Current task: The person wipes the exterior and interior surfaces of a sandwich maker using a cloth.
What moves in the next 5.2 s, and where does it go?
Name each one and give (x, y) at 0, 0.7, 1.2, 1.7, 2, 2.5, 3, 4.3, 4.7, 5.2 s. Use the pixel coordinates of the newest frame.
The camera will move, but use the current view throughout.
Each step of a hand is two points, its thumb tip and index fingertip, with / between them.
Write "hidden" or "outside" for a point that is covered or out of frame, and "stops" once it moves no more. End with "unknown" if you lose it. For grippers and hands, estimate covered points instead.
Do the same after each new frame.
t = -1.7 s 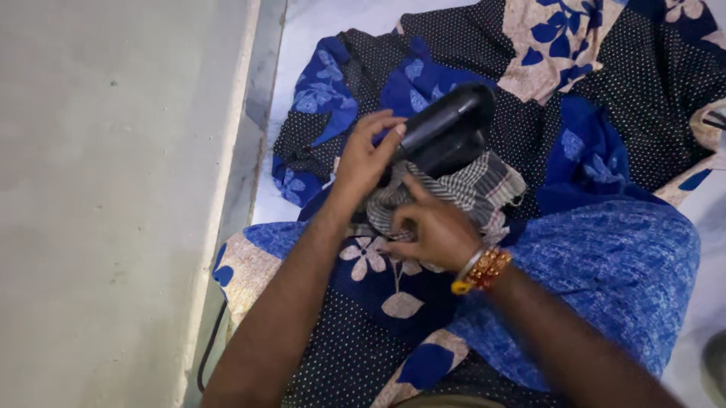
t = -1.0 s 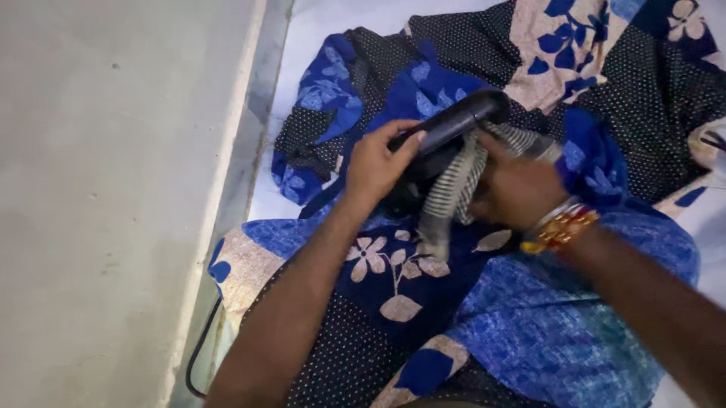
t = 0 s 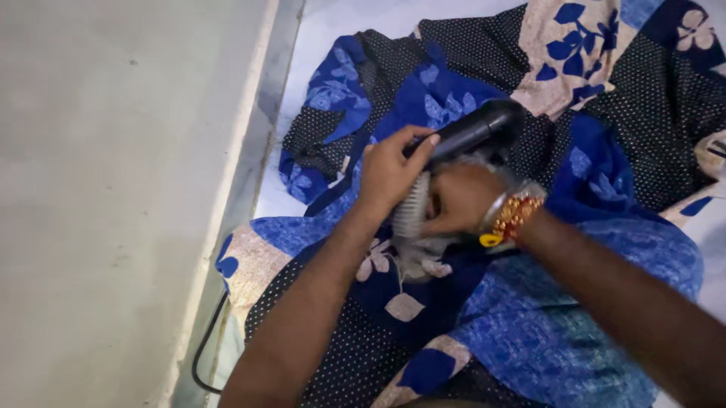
black sandwich maker: (459, 142) (444, 159) (433, 171) (465, 158) (468, 159) (470, 164) (464, 157) (460, 156) (457, 159) (471, 155)
grey checked cloth: (422, 210) (534, 134) (512, 134) (599, 167) (584, 181) (607, 194) (572, 174) (512, 176) (534, 134) (526, 157)
left hand: (432, 139)/(427, 128) (427, 131)/(428, 129) (428, 131)/(436, 130) (427, 132)/(436, 132) (432, 134)/(441, 132) (432, 134)/(437, 135) (431, 132)/(437, 130) (442, 144)/(435, 135) (444, 147)/(440, 136) (449, 153)/(444, 141)
right hand: (434, 229)/(447, 211) (472, 167)/(485, 124) (476, 148)/(473, 127) (704, 122)/(696, 108) (719, 120)/(720, 89) outside/(678, 121) (657, 153)/(621, 143) (519, 147)/(525, 103) (499, 176)/(493, 131) (537, 139)/(513, 104)

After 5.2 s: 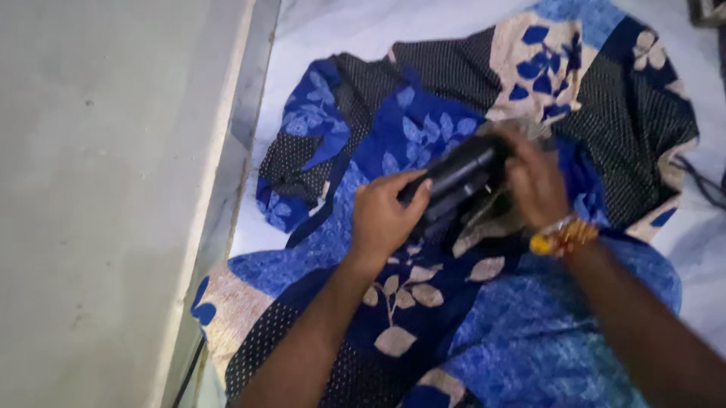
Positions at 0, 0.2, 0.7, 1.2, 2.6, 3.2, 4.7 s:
black sandwich maker: (451, 187) (451, 189) (456, 186) (451, 192) (420, 211) (401, 215) (409, 198)
grey checked cloth: (505, 187) (503, 159) (496, 173) (504, 141) (457, 146) (470, 149) (470, 140)
left hand: (430, 186)/(424, 173) (429, 185)/(425, 174) (428, 183)/(424, 175) (425, 178)/(422, 174) (393, 164)/(386, 132) (376, 177)/(395, 181) (373, 179)/(388, 182)
right hand: (515, 169)/(490, 135) (512, 156)/(482, 136) (516, 135)/(485, 130) (511, 168)/(493, 140) (452, 224)/(445, 175) (416, 199)/(406, 168) (405, 231)/(427, 160)

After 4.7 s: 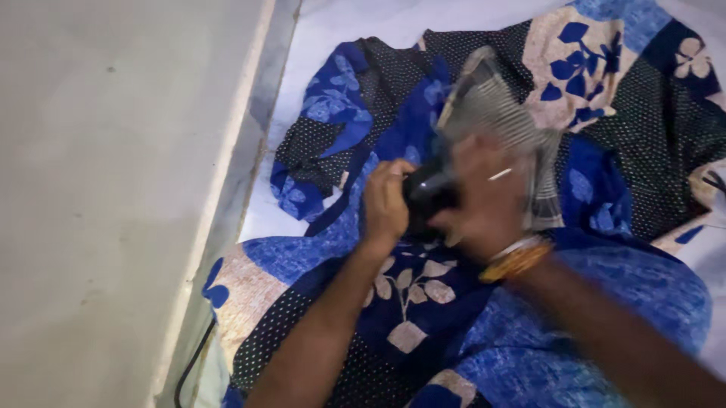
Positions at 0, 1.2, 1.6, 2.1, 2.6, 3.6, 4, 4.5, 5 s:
black sandwich maker: (431, 190) (418, 214) (426, 205) (462, 173) (463, 168) (462, 171) (489, 173) (441, 189) (455, 187)
grey checked cloth: (501, 134) (509, 147) (505, 144) (523, 158) (557, 154) (554, 136) (526, 117) (540, 143) (543, 144)
left hand: (396, 167)/(410, 172) (402, 173)/(415, 174) (409, 175)/(420, 174) (417, 162)/(415, 171) (463, 176)/(443, 157) (473, 190)/(456, 160) (476, 195)/(460, 169) (468, 196)/(453, 166) (473, 193)/(456, 171)
right hand: (424, 223)/(454, 151) (408, 234)/(420, 170) (422, 226)/(432, 161) (547, 102)/(515, 103) (493, 158)/(522, 111) (471, 168)/(483, 128) (565, 108)/(503, 113) (467, 185)/(454, 145) (472, 179)/(472, 132)

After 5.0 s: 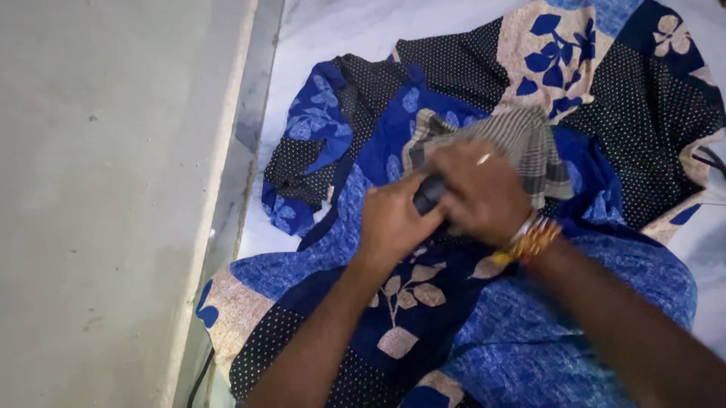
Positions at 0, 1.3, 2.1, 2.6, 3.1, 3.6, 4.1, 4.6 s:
black sandwich maker: (431, 198) (444, 184) (438, 191) (437, 189) (444, 167) (436, 181) (436, 187) (443, 181)
grey checked cloth: (508, 150) (516, 127) (531, 170) (539, 175) (501, 207) (510, 196) (513, 175) (535, 188)
left hand: (448, 203)/(431, 182) (382, 175)/(390, 139) (442, 177)/(427, 159) (433, 164)/(423, 154) (434, 165)/(429, 156) (435, 164)/(430, 155) (434, 163)/(429, 155) (443, 166)/(436, 152)
right hand: (444, 189)/(439, 143) (497, 143)/(501, 113) (435, 236)/(454, 178) (427, 258)/(440, 195) (399, 287)/(420, 219) (437, 263)/(432, 198) (460, 242)/(460, 175) (433, 242)/(458, 173)

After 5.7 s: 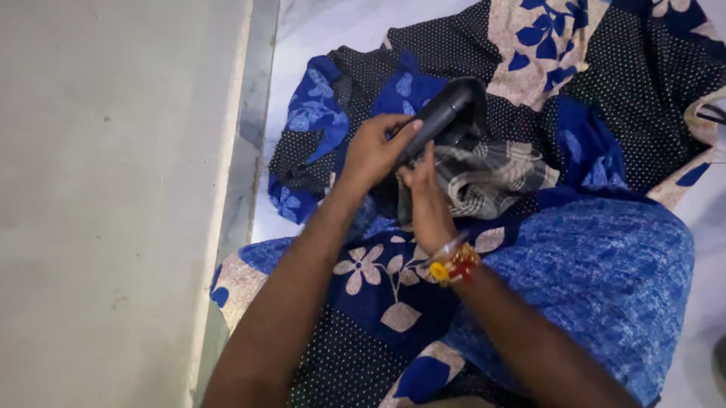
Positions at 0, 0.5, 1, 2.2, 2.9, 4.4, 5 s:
black sandwich maker: (437, 134) (434, 126) (437, 127) (427, 120) (422, 129) (407, 160) (423, 155)
grey checked cloth: (482, 178) (481, 176) (482, 173) (470, 166) (459, 175) (462, 124) (461, 180)
left hand: (418, 126)/(413, 121) (415, 122)/(408, 117) (417, 127)/(409, 120) (410, 126)/(402, 116) (404, 119)/(402, 112) (388, 105)/(403, 131) (418, 138)/(415, 141)
right hand: (411, 176)/(428, 142) (428, 177)/(432, 144) (412, 163)/(438, 131) (407, 178)/(425, 139) (378, 219)/(407, 148) (413, 156)/(422, 101) (488, 134)/(480, 134)

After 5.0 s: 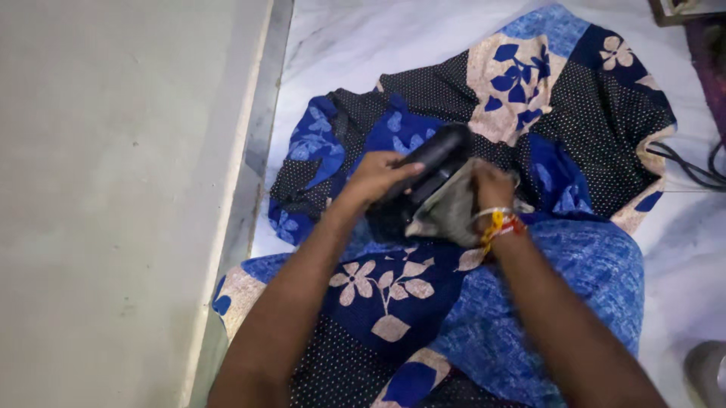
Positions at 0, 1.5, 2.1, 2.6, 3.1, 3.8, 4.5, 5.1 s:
black sandwich maker: (422, 179) (366, 174) (373, 179) (378, 192) (368, 197) stops
grey checked cloth: (456, 204) (456, 217) (604, 180) (517, 176) (482, 159) (468, 153) (461, 150) (452, 151)
left hand: (418, 164)/(415, 167) (358, 162)/(353, 156) (332, 167)/(352, 157) (338, 183)/(360, 173) (339, 225)/(316, 184) (340, 224)/(335, 187) (343, 229)/(335, 192) (339, 231)/(333, 195)
right hand: (480, 164)/(473, 163) (455, 235)/(451, 251) (577, 198)/(579, 189) (407, 223)/(442, 195) (396, 220)/(418, 194) (405, 220)/(425, 188) (419, 196)/(426, 207) (417, 192)/(421, 197)

